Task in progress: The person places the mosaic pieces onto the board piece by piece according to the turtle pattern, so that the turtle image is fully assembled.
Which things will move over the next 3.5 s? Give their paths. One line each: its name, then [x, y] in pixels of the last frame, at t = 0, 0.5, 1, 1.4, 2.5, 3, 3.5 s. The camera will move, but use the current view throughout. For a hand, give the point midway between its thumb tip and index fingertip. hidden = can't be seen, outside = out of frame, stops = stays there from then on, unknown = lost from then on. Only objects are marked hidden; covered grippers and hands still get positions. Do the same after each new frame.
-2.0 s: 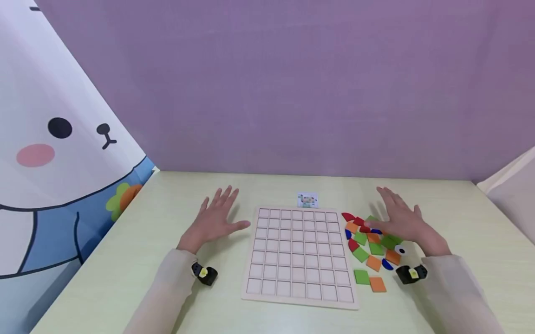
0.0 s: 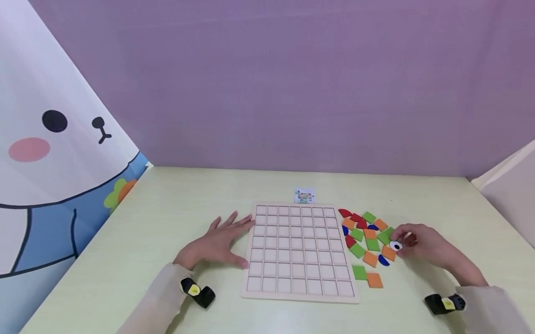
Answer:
white round eye piece: [396, 246] [389, 245] [388, 246] [384, 238] [348, 231] [328, 228] [309, 222]
right hand: [393, 249] [387, 250] [385, 249] [376, 236] [344, 230] [325, 226] [308, 221]

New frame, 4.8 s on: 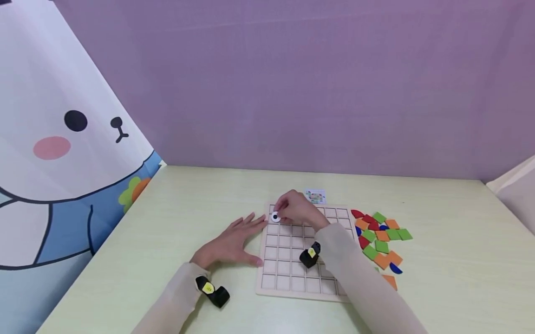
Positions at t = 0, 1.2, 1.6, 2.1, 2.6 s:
right hand: [274, 215] [270, 218] [269, 220] [274, 220] [288, 221]

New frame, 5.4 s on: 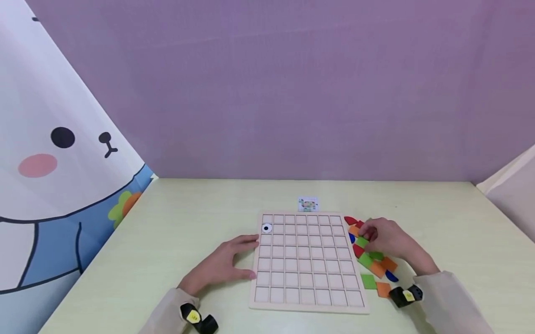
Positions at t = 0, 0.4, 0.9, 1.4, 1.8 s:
green square tile: [362, 242] [362, 244] [362, 243] [361, 241] [352, 237]
right hand: [361, 245] [362, 248] [359, 244] [358, 239] [348, 235]

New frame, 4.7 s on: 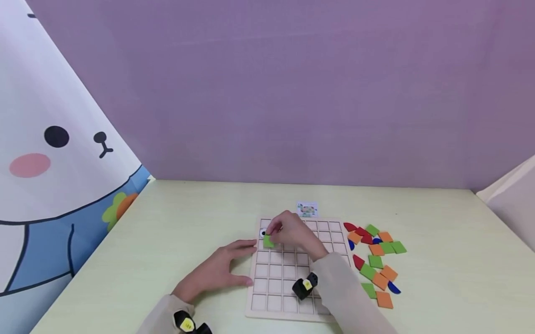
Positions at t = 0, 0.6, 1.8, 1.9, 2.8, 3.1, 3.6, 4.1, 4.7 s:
right hand: [267, 239] [262, 243] [263, 243] [265, 243] [296, 245] [315, 244] [343, 241] [359, 238] [362, 239]

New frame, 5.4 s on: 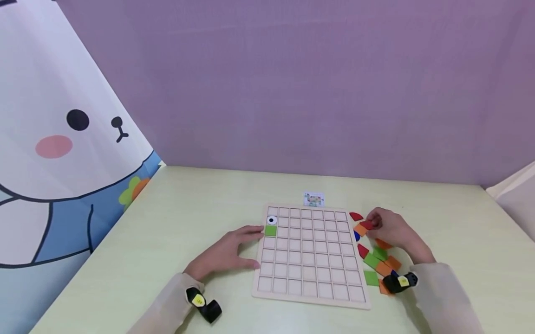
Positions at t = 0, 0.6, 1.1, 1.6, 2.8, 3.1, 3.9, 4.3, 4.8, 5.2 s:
green square tile: [380, 253] [380, 253] [380, 253] [380, 253] [380, 253] [380, 253] [379, 254] [377, 252] [375, 249] [371, 243]
right hand: [366, 229] [364, 232] [365, 230] [364, 231] [359, 234] [364, 236] [376, 255] [375, 254] [373, 252] [370, 243]

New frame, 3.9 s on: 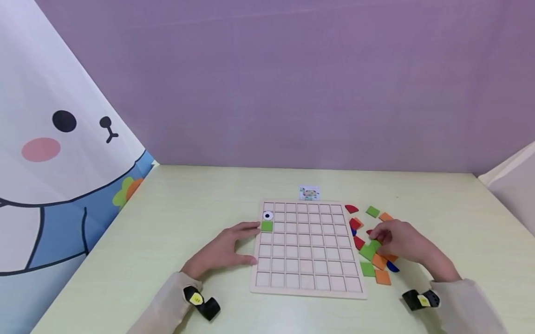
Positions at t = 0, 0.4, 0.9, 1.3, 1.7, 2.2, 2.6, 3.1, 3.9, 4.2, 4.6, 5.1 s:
green square tile: [374, 246] [373, 244] [371, 241] [367, 236] [356, 233] [340, 230] [330, 229] [318, 224] [296, 221] [292, 222] [286, 224] [281, 226]
right hand: [372, 247] [371, 246] [369, 244] [366, 235] [355, 232] [339, 228] [331, 226] [318, 222] [295, 218] [291, 219] [285, 221] [280, 225]

